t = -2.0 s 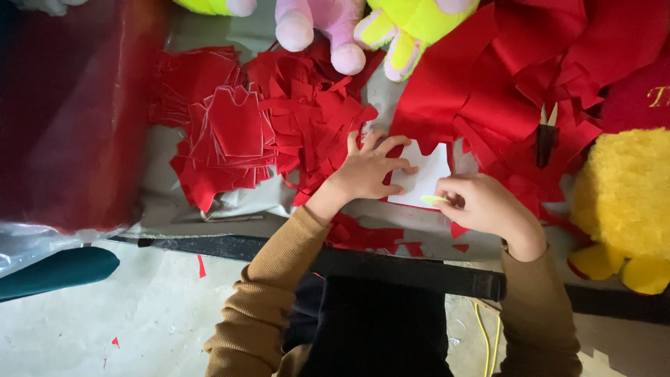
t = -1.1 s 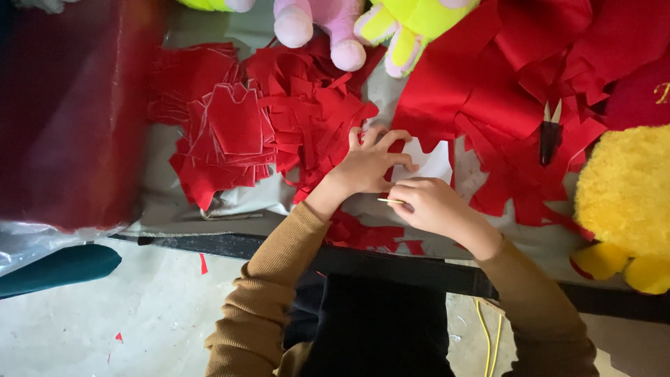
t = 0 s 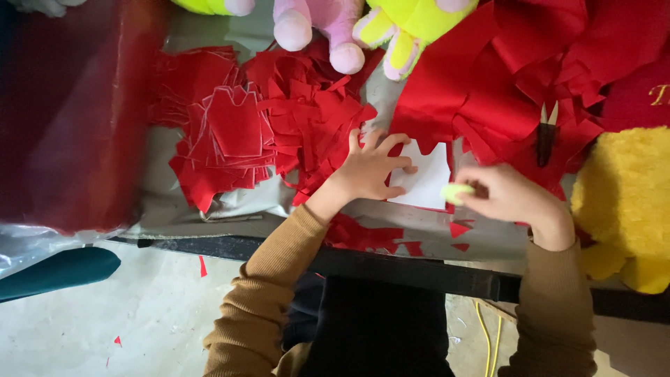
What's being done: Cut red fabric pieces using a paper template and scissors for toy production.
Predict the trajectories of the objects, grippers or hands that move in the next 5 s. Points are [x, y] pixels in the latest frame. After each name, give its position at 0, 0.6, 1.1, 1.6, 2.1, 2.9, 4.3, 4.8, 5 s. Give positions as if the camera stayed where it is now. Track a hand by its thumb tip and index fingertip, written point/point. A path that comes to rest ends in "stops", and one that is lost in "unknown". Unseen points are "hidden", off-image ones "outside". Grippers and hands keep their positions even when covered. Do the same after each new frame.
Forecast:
yellow tailor's chalk: [456, 193] [457, 180] [452, 188] [451, 198] [462, 163] [457, 187] [458, 174] [454, 162] [451, 153]
left hand: [403, 191]/[410, 174] [425, 202]/[429, 161] [425, 204]/[431, 164] [425, 203]/[431, 165] [426, 203]/[431, 165] [439, 203]/[436, 160] [442, 197]/[435, 159] stops
right hand: [461, 199]/[459, 198] [450, 189]/[455, 175] [444, 195]/[449, 183] [442, 207]/[447, 194] [454, 171]/[458, 157] [456, 177]/[459, 173] [462, 169]/[464, 165] [456, 159]/[459, 155] [451, 148]/[455, 146]

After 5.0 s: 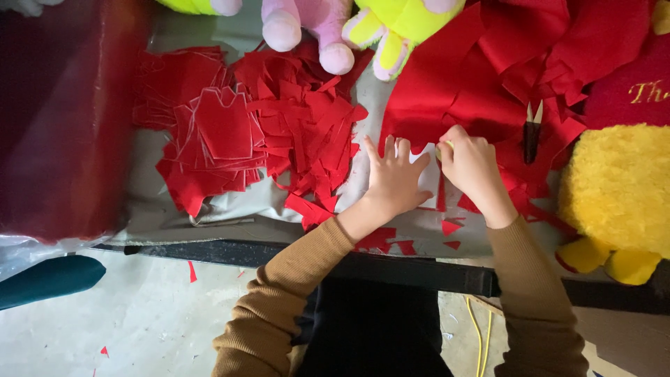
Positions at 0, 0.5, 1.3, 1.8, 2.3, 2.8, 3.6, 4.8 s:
yellow tailor's chalk: [441, 152] [446, 137] [432, 132] [424, 128] [408, 132] [405, 135] [388, 157] [374, 184]
left hand: [431, 196]/[426, 158] [432, 196]/[426, 158] [432, 193]/[426, 153] [428, 177]/[423, 159] [439, 195]/[419, 162] [437, 196]/[422, 161] [446, 194]/[425, 166] [436, 187]/[424, 177]
right hand: [440, 147]/[444, 145] [450, 133]/[452, 129] [428, 132]/[429, 134] [419, 127]/[418, 124] [406, 129]/[406, 129] [405, 129]/[404, 133] [391, 150]/[393, 160] [375, 179]/[368, 185]

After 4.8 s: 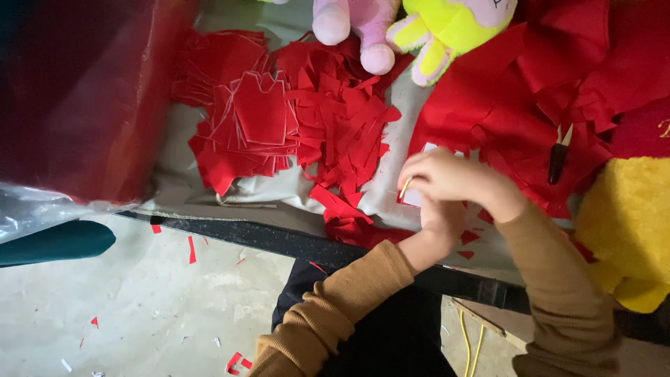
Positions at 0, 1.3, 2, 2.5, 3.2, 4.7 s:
yellow tailor's chalk: [404, 187] [453, 153] [472, 153] [470, 151] [455, 158] [435, 148]
left hand: [461, 198]/[449, 187] [462, 205]/[449, 169] [464, 207]/[458, 165] [463, 207]/[459, 166] [464, 210]/[453, 168] [463, 207]/[451, 169]
right hand: [406, 182]/[398, 188] [452, 150]/[449, 149] [471, 149]/[471, 149] [471, 148]/[473, 154] [456, 155]/[455, 157] [434, 145]/[433, 144]

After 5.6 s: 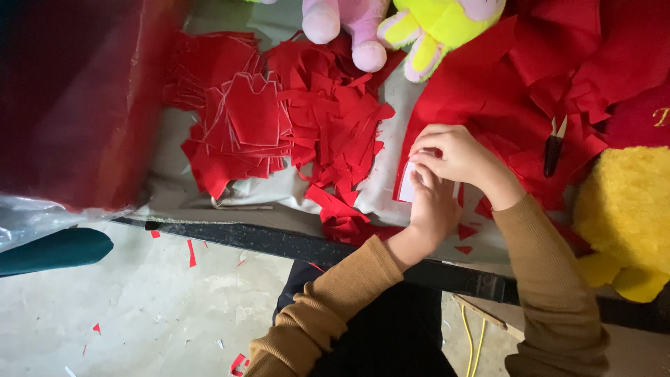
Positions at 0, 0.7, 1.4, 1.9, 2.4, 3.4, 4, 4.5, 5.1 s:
white paper template: [409, 182] [409, 182] [409, 182] [409, 182] [443, 165] [363, 115] stops
yellow tailor's chalk: hidden hidden hidden [472, 140] [502, 158] stops
black-handled thread snips: [554, 148] [554, 148] [554, 148] [554, 148] [558, 133] [637, 129] [588, 128] [526, 134] [458, 148]
red fabric sheet with chalk outline: [445, 111] [445, 111] [445, 111] [445, 111] [445, 111] [445, 111] [445, 111] [456, 126] [425, 95]
left hand: [455, 200]/[440, 172] [453, 200]/[439, 174] [451, 195]/[429, 193] [451, 197]/[442, 157] [455, 189]/[420, 133] [407, 158]/[394, 159] [424, 180]/[392, 167] [460, 173]/[450, 165] [395, 106]/[393, 98]
right hand: [415, 159]/[413, 159] [406, 172]/[403, 171] [392, 199]/[389, 204] [479, 129]/[472, 127] [541, 130]/[544, 133] [596, 140]/[617, 125] [603, 128]/[564, 128] [541, 133]/[504, 141] [466, 148]/[443, 167]

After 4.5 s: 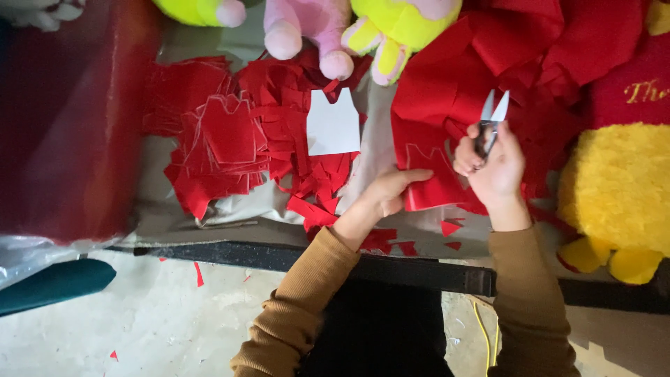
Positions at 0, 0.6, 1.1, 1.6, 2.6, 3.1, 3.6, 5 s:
black-handled thread snips: [489, 126] [427, 146] [439, 149] [437, 142] [444, 140] [450, 137] [451, 135] [458, 132]
red fabric sheet with chalk outline: [429, 124] [394, 97] [405, 103] [404, 105] [404, 125] [409, 123] stops
left hand: [436, 170]/[428, 162] [362, 111]/[361, 104] [384, 125]/[384, 118] [402, 133]/[391, 117] [392, 142]/[379, 142] [380, 134]/[373, 116] [381, 141]/[368, 123] [427, 140]/[409, 130]
right hand: [507, 123]/[473, 134] [437, 145]/[419, 165] [448, 140]/[429, 161] [446, 141]/[432, 163] [431, 154]/[442, 153] [436, 150]/[447, 149] [438, 148]/[448, 146] [437, 144]/[445, 142]

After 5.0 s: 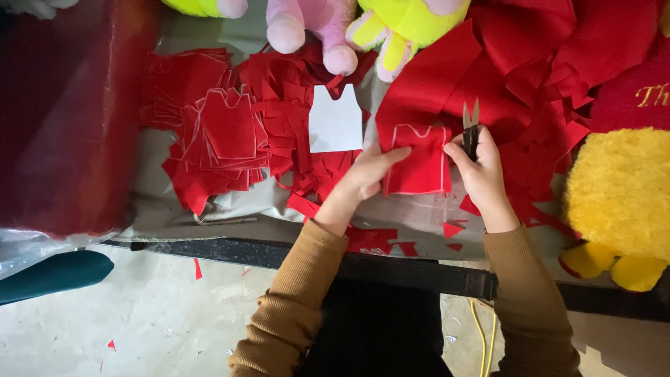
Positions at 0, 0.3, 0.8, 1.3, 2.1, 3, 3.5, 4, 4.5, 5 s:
black-handled thread snips: [470, 131] [471, 134] [434, 147] stops
red fabric sheet with chalk outline: [419, 124] [424, 126] [392, 95] [391, 95] [396, 101] [397, 101] [398, 101] [400, 106] stops
left hand: [437, 138]/[418, 128] [430, 167]/[423, 150] [398, 123]/[381, 124] [396, 126]/[380, 128] [409, 136]/[394, 133] [410, 136]/[396, 132] [411, 138]/[396, 134] [420, 144]/[402, 129] [421, 145]/[402, 126] [424, 149]/[401, 131]
right hand: [447, 143]/[455, 141] [446, 146]/[452, 144] [443, 149]/[416, 162] [434, 153]/[422, 168] [434, 152]/[427, 171] [433, 152]/[435, 176] stops

